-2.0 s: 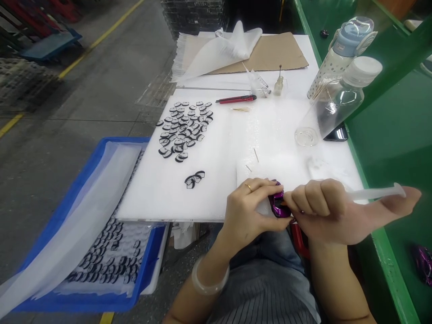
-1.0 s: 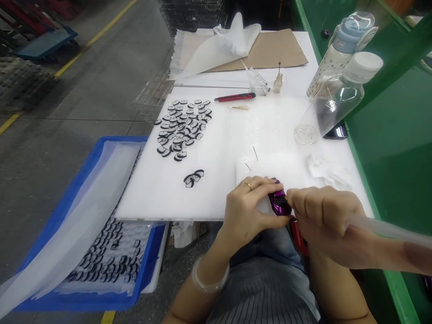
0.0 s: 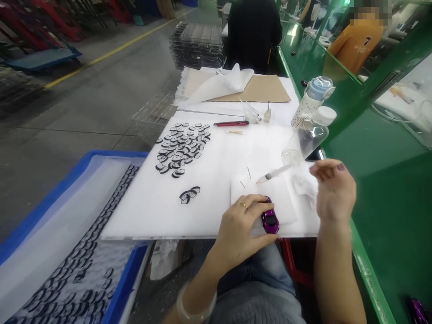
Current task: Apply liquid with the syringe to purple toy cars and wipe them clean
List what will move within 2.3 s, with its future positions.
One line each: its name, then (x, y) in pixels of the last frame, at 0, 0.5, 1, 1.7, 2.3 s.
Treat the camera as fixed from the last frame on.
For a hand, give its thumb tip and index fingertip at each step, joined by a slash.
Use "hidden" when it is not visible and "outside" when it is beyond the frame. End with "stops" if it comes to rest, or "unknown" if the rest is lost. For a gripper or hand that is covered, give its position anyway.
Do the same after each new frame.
purple toy car: (269, 217) (269, 224) (269, 217) (269, 218) (269, 226)
thin metal needle: (242, 184) (242, 184) (261, 191) (294, 205) hidden
left hand: (279, 237)/(274, 208) (282, 236)/(271, 210) (282, 235)/(271, 209) (282, 235)/(271, 207) (281, 232)/(265, 219)
right hand: (331, 168)/(313, 171) (259, 188)/(253, 192) unknown

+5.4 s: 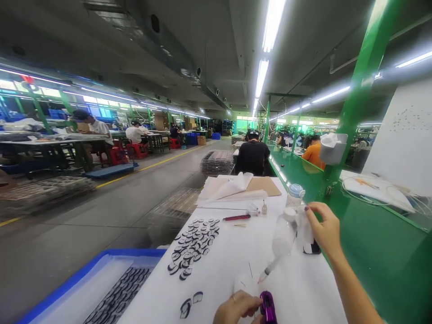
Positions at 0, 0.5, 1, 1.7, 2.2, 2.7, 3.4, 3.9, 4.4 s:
purple toy car: (268, 308) (268, 308) (268, 308) (268, 308) (268, 308) (269, 313) (268, 317) stops
white wiping tissue: (306, 229) (308, 279) (357, 288) (256, 300) (270, 317) (284, 314) outside outside outside
right hand: (306, 210)/(305, 215) (318, 265)/(322, 282) (367, 275)/(360, 293) (264, 309)/(257, 304) (275, 322)/(267, 318) (282, 314)/(278, 313) (279, 321)/(278, 320) outside/(278, 323) outside/(281, 318)

